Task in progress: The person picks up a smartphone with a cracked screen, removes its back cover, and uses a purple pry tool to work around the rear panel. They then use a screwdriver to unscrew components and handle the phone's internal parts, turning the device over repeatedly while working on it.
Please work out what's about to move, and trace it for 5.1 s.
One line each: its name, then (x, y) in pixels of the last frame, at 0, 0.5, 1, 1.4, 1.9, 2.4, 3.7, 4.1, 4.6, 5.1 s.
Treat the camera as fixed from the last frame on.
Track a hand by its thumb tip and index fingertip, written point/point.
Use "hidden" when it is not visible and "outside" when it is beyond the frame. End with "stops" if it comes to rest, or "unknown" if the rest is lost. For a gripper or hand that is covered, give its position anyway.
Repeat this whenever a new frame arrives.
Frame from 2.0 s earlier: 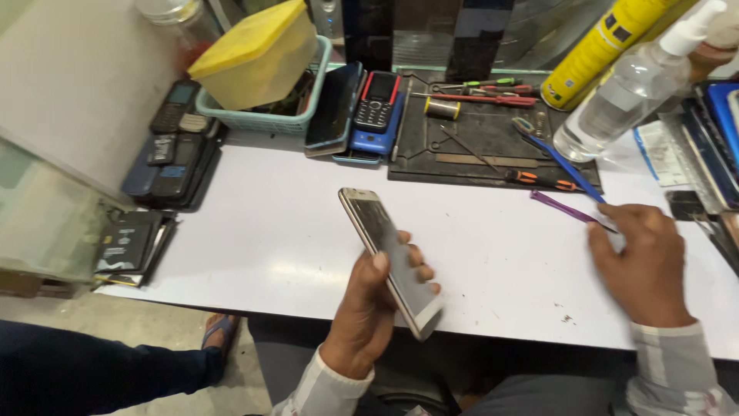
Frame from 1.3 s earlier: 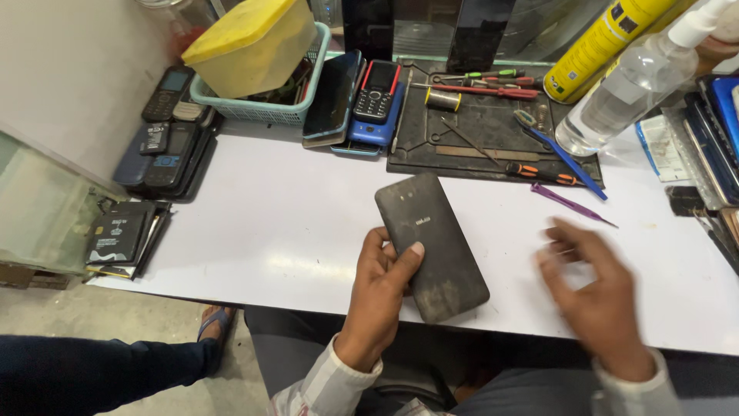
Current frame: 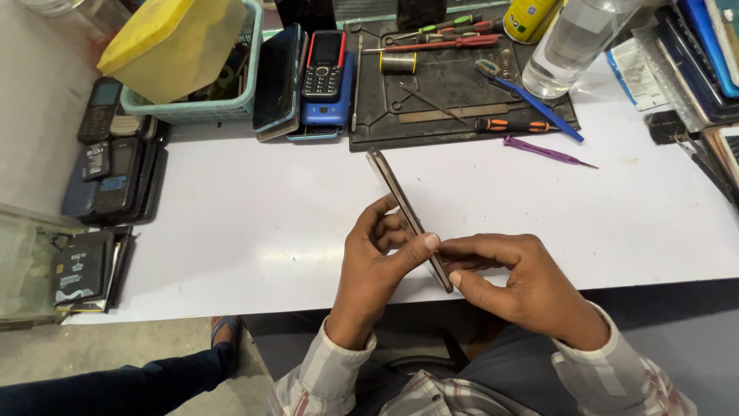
smartphone with gold frame: (410, 220) (414, 220) (414, 219) (417, 224) (419, 229) (423, 230) (431, 247) stops
black phone back cover: (415, 220) (418, 221) (418, 219) (421, 223) (422, 228) (428, 231) (433, 249) stops
left hand: (432, 240)/(401, 198) (440, 243)/(403, 201) (442, 242)/(406, 197) (450, 249)/(407, 196) (449, 254)/(410, 203) (459, 260)/(411, 205) (449, 273)/(439, 216) (448, 274)/(442, 212) (445, 275)/(438, 220) (437, 272)/(436, 228)
right hand: (457, 279)/(442, 250) (461, 284)/(443, 256) (459, 285)/(431, 254) (459, 291)/(438, 259) (465, 295)/(441, 274) (464, 303)/(436, 250) (441, 249)/(431, 165) (450, 248)/(428, 160) (437, 219)/(422, 163) (448, 213)/(425, 160)

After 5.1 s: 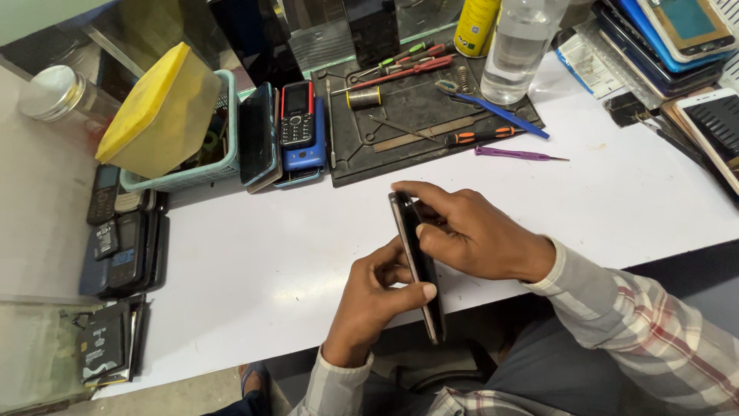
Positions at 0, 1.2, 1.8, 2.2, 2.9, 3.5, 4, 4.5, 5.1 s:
smartphone with gold frame: (415, 268) (354, 265) (371, 257) (390, 254) (409, 241) stops
black phone back cover: (424, 266) (579, 118) (576, 139) stops
purple screwdriver: (518, 155) (518, 155) (503, 154) (483, 139) (491, 206) (488, 210) (491, 214) (477, 215) (479, 216)
left hand: (429, 290)/(425, 247) (386, 302)/(349, 236) (370, 299)/(305, 236) (380, 298)/(327, 238) (397, 285)/(346, 234) stops
right hand: (427, 232)/(398, 187) (598, 124)/(597, 113) (510, 165)/(507, 150) (493, 149)/(492, 140) (499, 206)/(508, 180) (494, 212)/(504, 189) (494, 218)/(509, 191) (477, 213)/(514, 209) (490, 222)/(506, 195)

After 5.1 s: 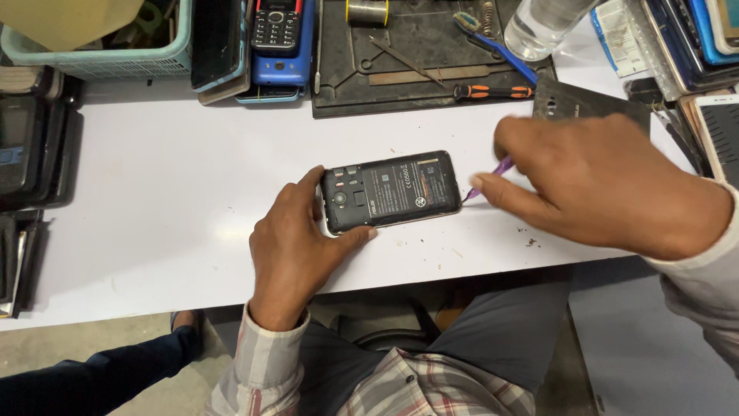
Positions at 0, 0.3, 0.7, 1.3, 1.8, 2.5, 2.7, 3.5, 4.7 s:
smartphone with gold frame: (390, 192) (391, 191) (391, 192) (390, 191) (390, 190) (397, 192) (393, 197) (397, 195) (407, 207)
purple screwdriver: (490, 178) (487, 183) (493, 177) (497, 180) (492, 186) (580, 146) (558, 132) (500, 211) (515, 249)
left hand: (373, 241)/(318, 171) (372, 240)/(317, 171) (367, 240)/(318, 170) (319, 238)/(306, 210) (342, 240)/(306, 157) (354, 232)/(318, 177) (347, 233)/(320, 185) (313, 195)/(313, 181) (336, 216)/(318, 179)
right hand: (493, 187)/(516, 161) (493, 189)/(509, 164) (488, 194)/(512, 161) (495, 195)/(516, 162) (497, 198)/(505, 167) (586, 124)/(569, 135) (527, 142)/(521, 138) (454, 202)/(460, 179) (469, 225)/(476, 203)

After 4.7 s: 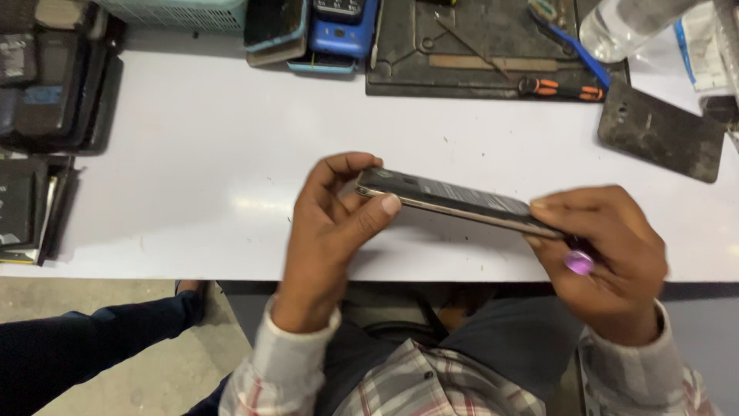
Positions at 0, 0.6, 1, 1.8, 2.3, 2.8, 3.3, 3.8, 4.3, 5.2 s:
smartphone with gold frame: (460, 202) (415, 200) (400, 192) (403, 193) (399, 200) (366, 209) (369, 208) (376, 205) (377, 205) (446, 185)
purple screwdriver: (577, 261) (599, 207) (590, 190) (515, 143) (660, 150) (522, 162) (494, 150) (457, 39) (504, 3) (585, 163)
left hand: (394, 204)/(371, 161) (375, 243)/(346, 156) (357, 239)/(331, 155) (359, 238)/(334, 158) (357, 243)/(325, 161) (322, 257)/(285, 171) (326, 256)/(293, 173) (335, 255)/(303, 175) (333, 253)/(304, 173) (422, 227)/(389, 138)
right hand: (529, 230)/(541, 208) (582, 213)/(572, 183) (567, 192)/(559, 173) (509, 149)/(503, 140) (621, 155)/(615, 146) (512, 171)/(510, 159) (493, 155)/(505, 147) (449, 49)/(453, 35) (480, 10)/outside (590, 157)/(613, 129)

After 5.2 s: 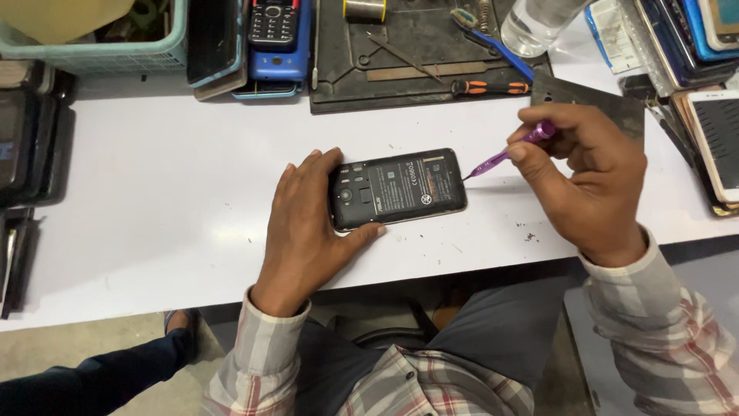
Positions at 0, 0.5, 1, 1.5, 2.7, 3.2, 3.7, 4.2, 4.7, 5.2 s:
purple screwdriver: (508, 153) (493, 141) (491, 137) (478, 148) (476, 150) (469, 158) (476, 147) (480, 144) (485, 139) (492, 136)
left hand: (380, 231)/(335, 152) (381, 233)/(337, 155) (383, 232)/(336, 154) (382, 231)/(337, 154) (440, 174)/(451, 154) (437, 188)/(446, 160) (436, 188)/(439, 134) (456, 173)/(458, 149) (438, 171)/(440, 145) (427, 177)/(432, 141)
right hand: (510, 147)/(525, 119) (492, 138)/(503, 108) (492, 135)/(495, 101) (477, 135)/(516, 125) (478, 173)/(472, 132) (488, 155)/(480, 144) (479, 151)/(475, 118) (481, 152)/(476, 130) (499, 136)/(487, 120) (515, 128)/(499, 109)

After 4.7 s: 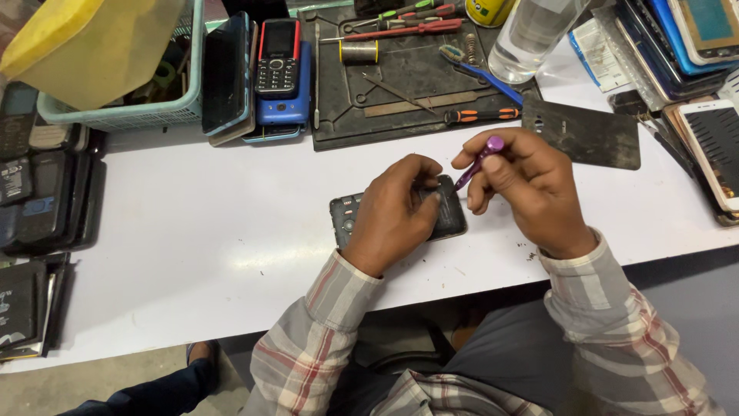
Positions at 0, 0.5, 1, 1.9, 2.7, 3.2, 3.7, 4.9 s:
purple screwdriver: (477, 165) (483, 163) (483, 166) (500, 154) (479, 150) (471, 150) (474, 151) (469, 156)
left hand: (436, 198)/(435, 173) (425, 203)/(428, 170) (429, 202)/(429, 170) (446, 222)/(430, 159) stops
right hand: (489, 162)/(477, 148) (503, 154)/(488, 137) (500, 158)/(488, 143) (511, 140)/(524, 131) (480, 136)/(501, 128) (460, 133)/(499, 124) (475, 158)/(491, 134) (462, 169)/(473, 139)

